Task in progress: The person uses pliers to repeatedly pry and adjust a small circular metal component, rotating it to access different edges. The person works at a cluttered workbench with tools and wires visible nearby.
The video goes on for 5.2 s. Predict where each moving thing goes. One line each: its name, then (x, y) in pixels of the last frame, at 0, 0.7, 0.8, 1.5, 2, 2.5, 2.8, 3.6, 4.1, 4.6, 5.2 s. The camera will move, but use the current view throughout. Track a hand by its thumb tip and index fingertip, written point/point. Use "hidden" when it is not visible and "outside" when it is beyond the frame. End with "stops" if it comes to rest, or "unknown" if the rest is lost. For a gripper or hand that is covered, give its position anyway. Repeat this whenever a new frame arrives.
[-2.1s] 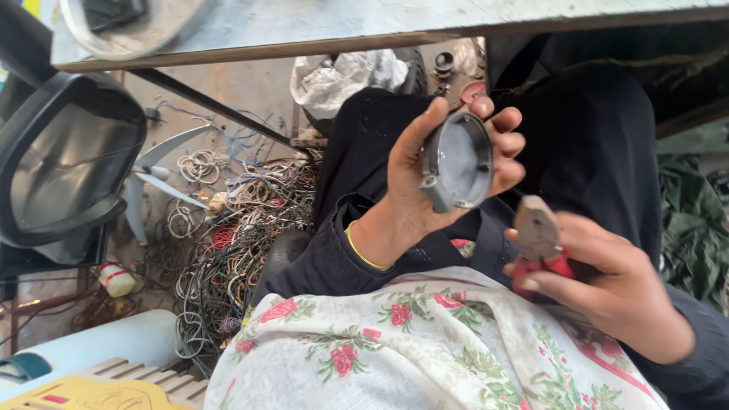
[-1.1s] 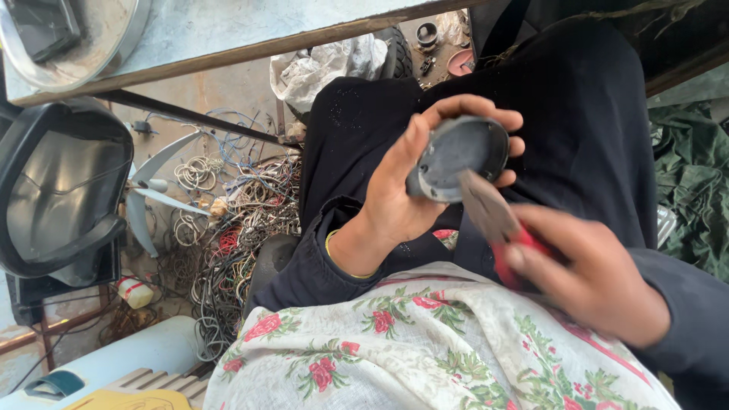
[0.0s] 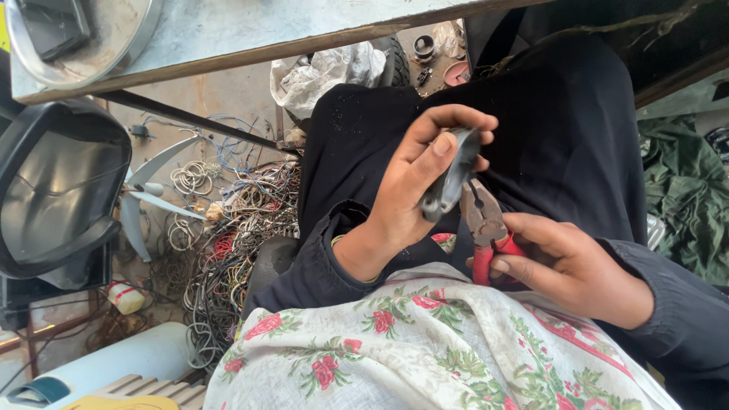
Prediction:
round gray metal cover: (453, 173) (430, 144) (427, 145) (411, 147) (462, 173) (465, 165) (458, 151) (459, 130) (454, 141) stops
red-handled pliers: (491, 237) (487, 228) (503, 241) (496, 222) (506, 230) (491, 211) (490, 212) (489, 210) (481, 211) (478, 207) (479, 198)
left hand: (442, 139)/(470, 127) (473, 145)/(451, 126) (475, 145)/(452, 125) (472, 161)/(444, 142) (430, 104)/(483, 120) (445, 129)/(488, 123) (425, 133)/(487, 125) (462, 154)/(496, 121) (459, 145)/(488, 129) (458, 136)/(490, 123) (460, 124)/(494, 121)
right hand: (505, 263)/(482, 221) (501, 245)/(481, 211) (506, 261)/(482, 228) (510, 239)/(485, 211) (520, 252)/(491, 213) (505, 236)/(483, 197) (506, 239)/(483, 202) (509, 237)/(483, 202) (501, 233)/(473, 196) (503, 234)/(473, 197) (507, 251)/(464, 190)

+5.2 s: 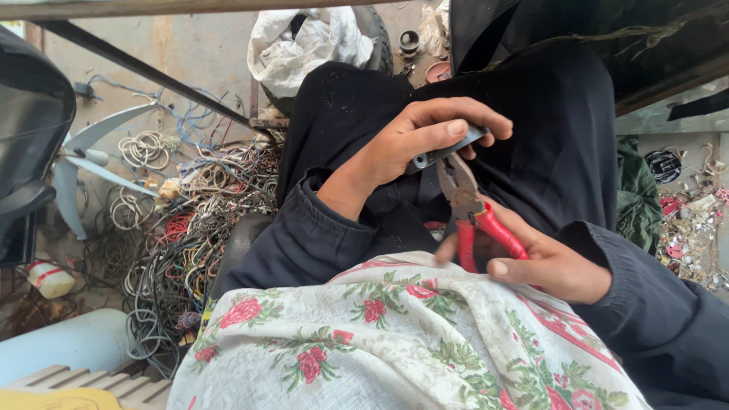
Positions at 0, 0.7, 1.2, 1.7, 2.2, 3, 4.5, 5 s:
round gray metal cover: (449, 146) (458, 138) (448, 140) (453, 133) (441, 109) (477, 181) (503, 182) (491, 177)
red-handled pliers: (469, 208) (489, 214) (484, 191) (482, 214) (497, 211) (542, 219) (552, 163) (562, 154)
left hand: (462, 130)/(494, 132) (470, 148)/(494, 136) (419, 89)/(481, 116) (396, 80)/(470, 93) (404, 95)/(442, 65) (473, 166)/(502, 137) (501, 153)/(528, 142) (517, 193)/(528, 137)
right hand: (494, 266)/(452, 198) (495, 260)/(463, 228) (484, 231)/(464, 198) (491, 246)/(472, 230) (506, 247)/(480, 220) (548, 251)/(531, 213) (549, 200)/(562, 165) (550, 195)/(562, 163)

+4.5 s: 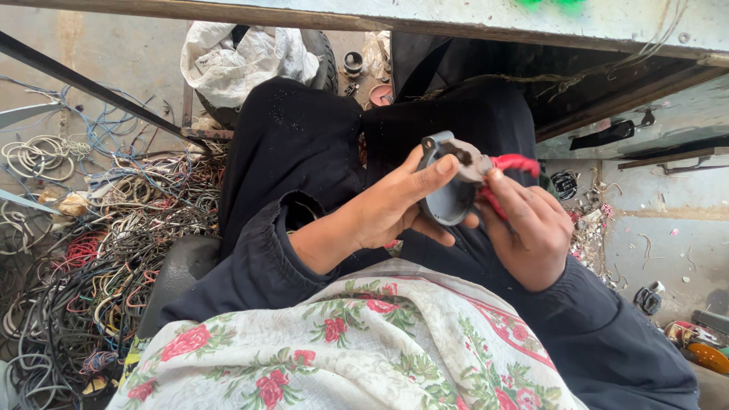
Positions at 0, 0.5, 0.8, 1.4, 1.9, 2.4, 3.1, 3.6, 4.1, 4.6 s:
round gray metal cover: (448, 186) (438, 180) (436, 183) (432, 188) (436, 200) (437, 205) (433, 213) (324, 73) (283, 38) (295, 45)
red-handled pliers: (485, 170) (493, 162) (496, 166) (489, 175) (491, 184) (490, 191) (483, 200) (339, 239) (316, 250) (334, 228)
left hand: (447, 157)/(466, 152) (462, 192)/(467, 146) (454, 191)/(465, 152) (450, 178)/(462, 164) (457, 188)/(470, 175) (456, 209)/(471, 182) (447, 183)/(458, 180) (260, 50)/(305, 32) (214, 37)/outside (216, 41)/outside
right hand: (483, 202)/(494, 171) (484, 198)/(494, 168) (483, 194)/(494, 174) (491, 191)/(482, 182) (491, 197)/(505, 163) (497, 206)/(509, 170) (485, 215)/(502, 161) (364, 262)/(359, 222) (340, 265)/(331, 222) (357, 253)/(345, 206)

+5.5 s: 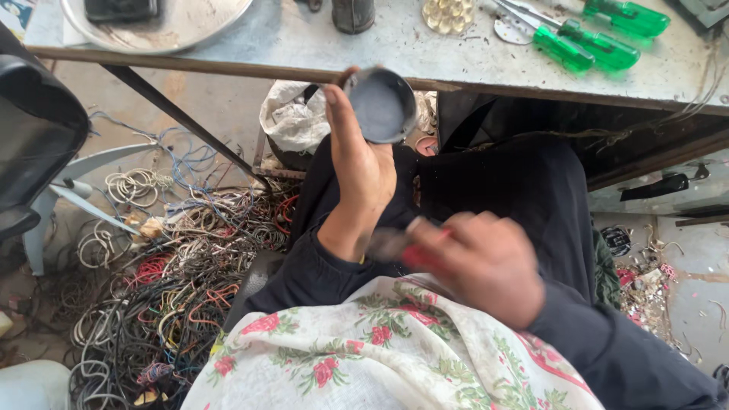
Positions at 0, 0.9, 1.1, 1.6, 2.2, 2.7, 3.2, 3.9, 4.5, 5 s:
round gray metal cover: (379, 106) (459, 173) (458, 181) (455, 202) (471, 197) (460, 200) (461, 206) (468, 215) (473, 220) (458, 189)
red-handled pliers: (408, 247) (506, 232) (509, 224) (501, 225) (516, 213) (511, 217) (516, 216) (525, 221) (529, 220) (483, 239)
left hand: (326, 99)/(355, 70) (427, 140)/(466, 127) (435, 156)/(452, 133) (419, 170)/(471, 167) (446, 201)/(469, 154) (483, 213)/(471, 168) (483, 210)/(471, 178) (492, 223)/(478, 195) (497, 229)/(482, 196) (465, 189)/(453, 156)
right hand: (426, 266)/(414, 226) (522, 268)/(512, 219) (512, 286)/(519, 213) (501, 274)/(512, 212) (503, 262)/(525, 200) (497, 278)/(522, 188) (497, 266)/(532, 186) (501, 254)/(548, 180) (526, 225)/(562, 174) (510, 258)/(499, 215)

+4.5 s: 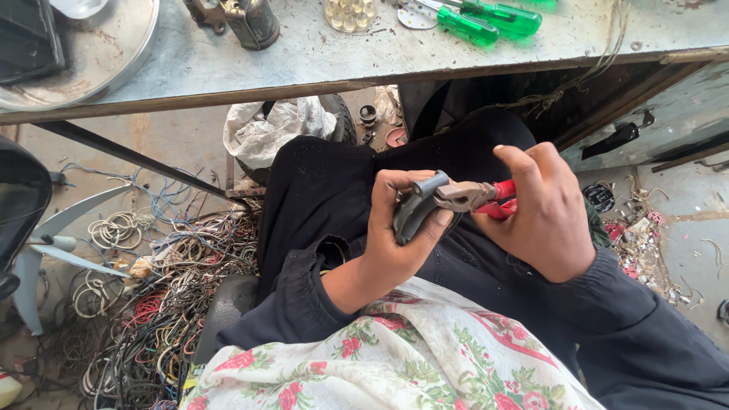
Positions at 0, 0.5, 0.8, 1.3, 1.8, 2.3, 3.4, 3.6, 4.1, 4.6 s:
round gray metal cover: (423, 208) (399, 181) (389, 180) (390, 175) (404, 175) (414, 188) (415, 197) (416, 193) (398, 168) (394, 178)
red-handled pliers: (481, 198) (443, 224) (459, 215) (459, 201) (458, 193) (457, 194) (463, 195) (465, 195) (457, 210) (449, 198)
left hand: (447, 213)/(426, 183) (404, 180)/(389, 150) (380, 212)/(371, 143) (392, 199)/(386, 145) (433, 208)/(398, 142) (456, 233)/(403, 158) (438, 214)/(406, 165) (425, 204)/(405, 159) (400, 180)/(387, 137) (391, 184)/(391, 145)
right hand: (481, 203)/(500, 148) (472, 238)/(454, 197) (459, 259)/(451, 226) (468, 233)/(473, 192) (465, 224)/(467, 183) (453, 237)/(465, 180) (450, 215)/(469, 186) (459, 215)/(471, 194) (479, 260)/(449, 214) (450, 250)/(453, 209)

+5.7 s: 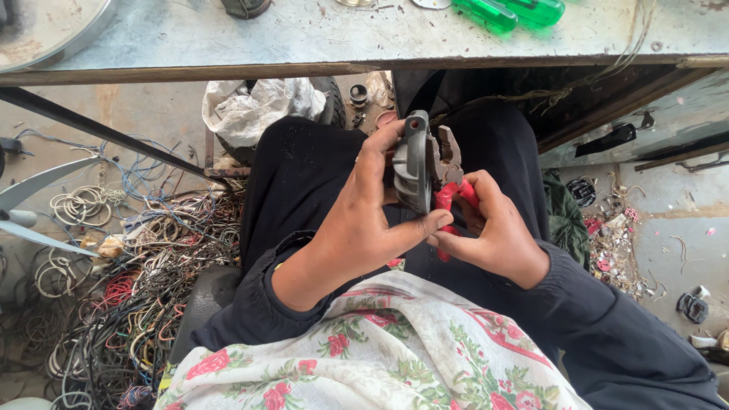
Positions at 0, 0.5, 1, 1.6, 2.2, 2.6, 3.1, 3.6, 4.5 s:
round gray metal cover: (417, 164) (428, 182) (414, 176) (424, 186) (326, 93) (377, 16) (383, 17) (386, 20) (389, 23)
red-handled pliers: (451, 183) (457, 189) (441, 182) (453, 185) (437, 174) (444, 175) (449, 149) (461, 105) (488, 80)
left hand: (446, 223)/(401, 125) (456, 232)/(422, 145) (441, 221)/(408, 144) (443, 228)/(420, 150) (324, 83)/(314, 52) outside (388, 1)/outside outside (396, 11)/outside
right hand: (434, 238)/(451, 193) (437, 228)/(454, 194) (427, 221)/(446, 195) (432, 209)/(439, 182) (448, 212)/(439, 172) (449, 200)/(442, 167) (448, 182)/(442, 140) (467, 142)/(481, 66) (485, 132)/(468, 54)

